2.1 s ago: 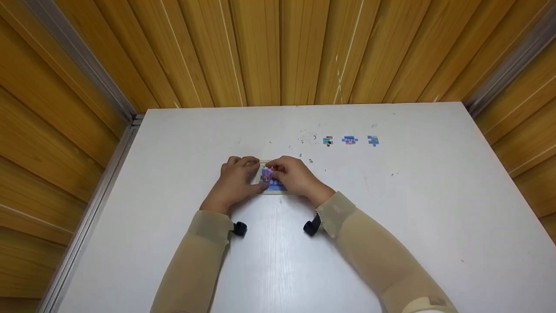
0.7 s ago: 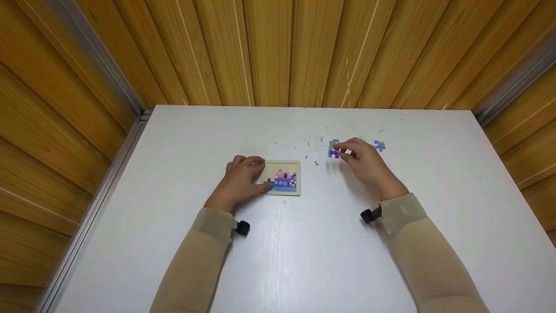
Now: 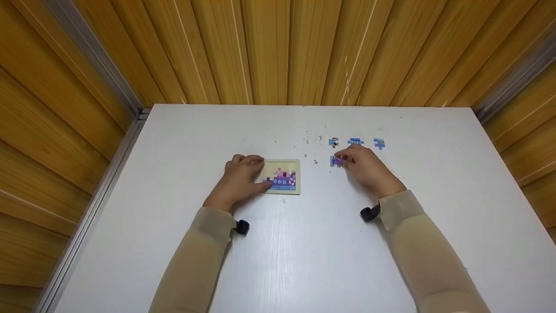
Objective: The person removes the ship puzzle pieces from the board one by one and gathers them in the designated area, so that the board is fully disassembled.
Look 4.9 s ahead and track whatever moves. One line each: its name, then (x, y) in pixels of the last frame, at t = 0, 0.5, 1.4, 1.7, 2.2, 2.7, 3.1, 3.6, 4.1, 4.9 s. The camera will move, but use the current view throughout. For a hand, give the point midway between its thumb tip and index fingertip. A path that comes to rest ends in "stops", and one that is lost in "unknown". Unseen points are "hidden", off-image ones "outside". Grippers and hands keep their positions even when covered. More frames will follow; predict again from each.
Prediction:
right hand: (342, 162) (343, 162) (343, 161) (342, 157) (324, 151) (300, 147) (293, 156) (287, 164) (285, 174) (285, 176)

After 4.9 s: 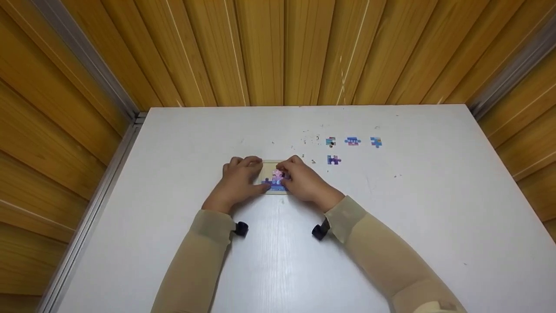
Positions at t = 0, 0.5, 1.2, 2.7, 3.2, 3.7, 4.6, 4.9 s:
pink cross-shaped puzzle piece: (278, 175) (278, 175) (278, 174) (313, 154) (346, 151) (353, 159) stops
right hand: (283, 177) (283, 177) (283, 175) (318, 156) (351, 153) (360, 159) (362, 163) (363, 163)

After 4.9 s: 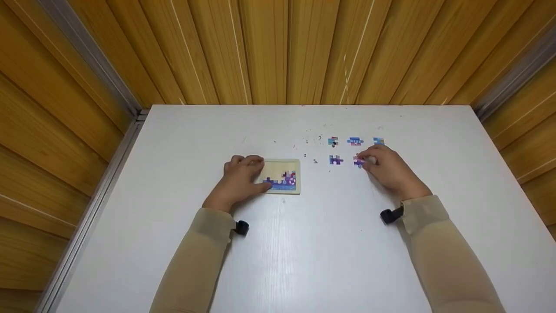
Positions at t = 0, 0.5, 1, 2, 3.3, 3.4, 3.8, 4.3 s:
right hand: (365, 163) (355, 157) (325, 145) (296, 173) (296, 179) stops

